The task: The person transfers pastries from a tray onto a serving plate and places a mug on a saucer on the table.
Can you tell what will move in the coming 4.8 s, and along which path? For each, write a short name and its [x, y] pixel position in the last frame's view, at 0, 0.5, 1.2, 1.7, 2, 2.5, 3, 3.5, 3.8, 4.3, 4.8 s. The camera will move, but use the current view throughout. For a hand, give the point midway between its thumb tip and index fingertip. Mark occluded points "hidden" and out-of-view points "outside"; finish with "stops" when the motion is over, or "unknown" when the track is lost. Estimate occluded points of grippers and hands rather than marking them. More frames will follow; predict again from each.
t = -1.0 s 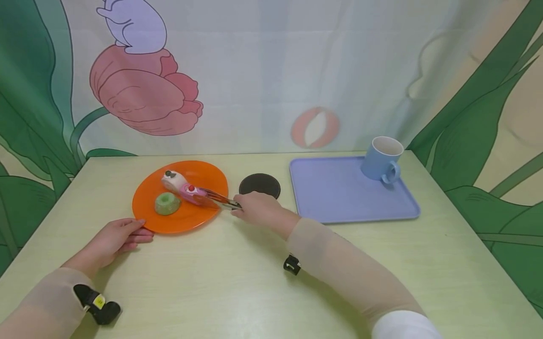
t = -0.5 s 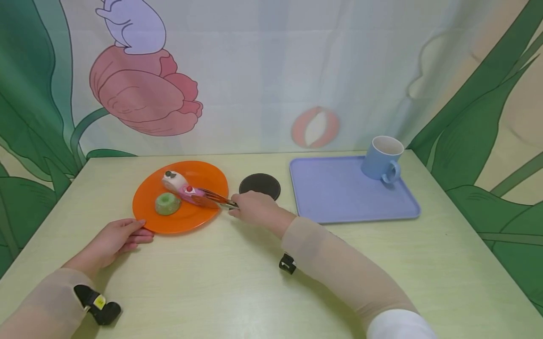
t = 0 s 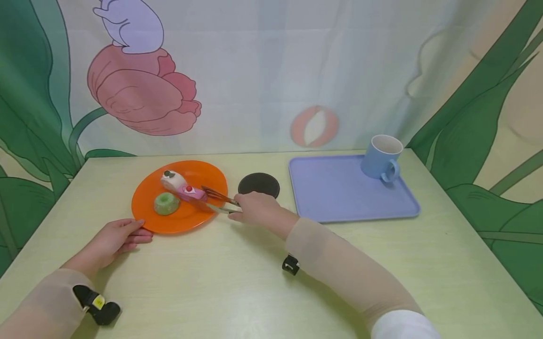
metal tongs: [238, 206] [245, 208] [258, 208] [273, 208] [279, 209] [298, 211] [319, 211] [336, 212] [344, 213] [354, 216] [372, 218]
right hand: [236, 208] [243, 209] [255, 207] [267, 207] [274, 209] [291, 211] [308, 211] [323, 211] [330, 211] [340, 214] [352, 212]

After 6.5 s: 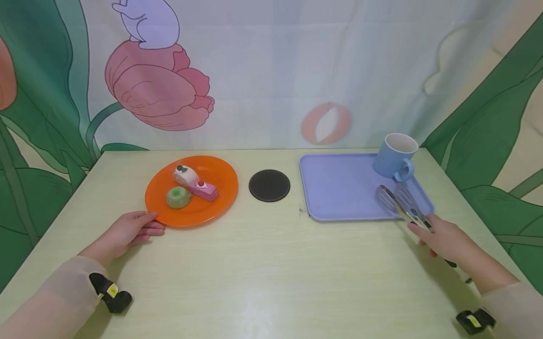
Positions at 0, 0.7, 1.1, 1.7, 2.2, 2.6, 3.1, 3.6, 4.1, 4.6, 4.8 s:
right hand: [403, 217] [410, 227] [413, 222] [415, 220] [415, 200] [413, 190] [409, 181] [406, 174] [400, 169] [396, 170] [395, 171]

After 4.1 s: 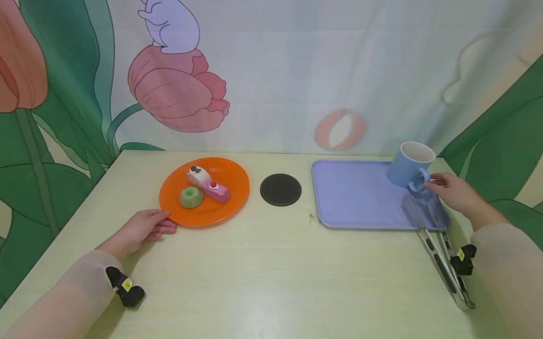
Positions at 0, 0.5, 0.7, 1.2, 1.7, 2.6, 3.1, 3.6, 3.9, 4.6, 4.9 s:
light blue mug: [411, 166] [411, 165] [411, 166] [410, 165] [417, 157] [413, 157] [405, 159] [396, 161] [392, 163] [378, 166] [372, 167]
right hand: [415, 178] [411, 178] [410, 179] [414, 177] [418, 172] [415, 175] [408, 176] [401, 178] [397, 179] [385, 183] [381, 184]

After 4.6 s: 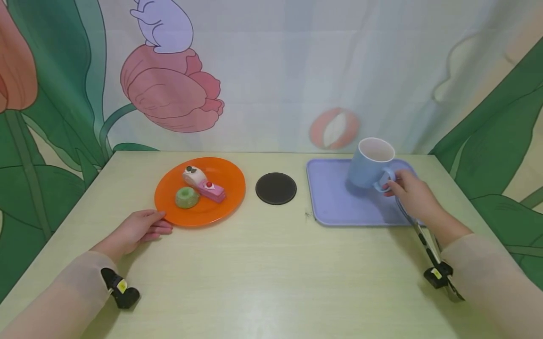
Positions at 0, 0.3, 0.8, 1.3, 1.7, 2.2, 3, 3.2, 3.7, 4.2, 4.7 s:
light blue mug: [372, 164] [366, 165] [360, 167] [353, 167] [348, 167] [341, 167] [325, 168] [320, 168] [312, 169] [306, 170] [301, 171]
right hand: [379, 180] [374, 181] [370, 183] [363, 183] [359, 183] [353, 183] [339, 183] [333, 183] [326, 183] [321, 183] [316, 184]

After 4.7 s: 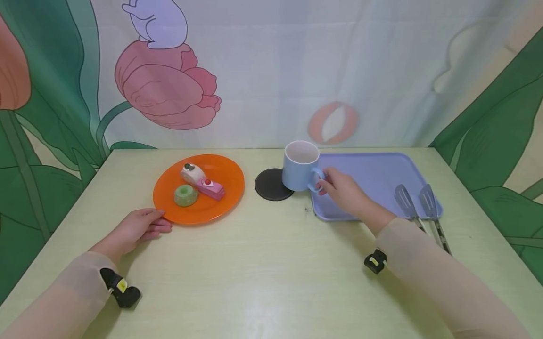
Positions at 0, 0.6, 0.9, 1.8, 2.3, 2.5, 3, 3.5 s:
light blue mug: [300, 167] [293, 168] [289, 167] [281, 169] [278, 170] stops
right hand: [316, 179] [308, 179] [305, 179] [297, 181] [294, 182] stops

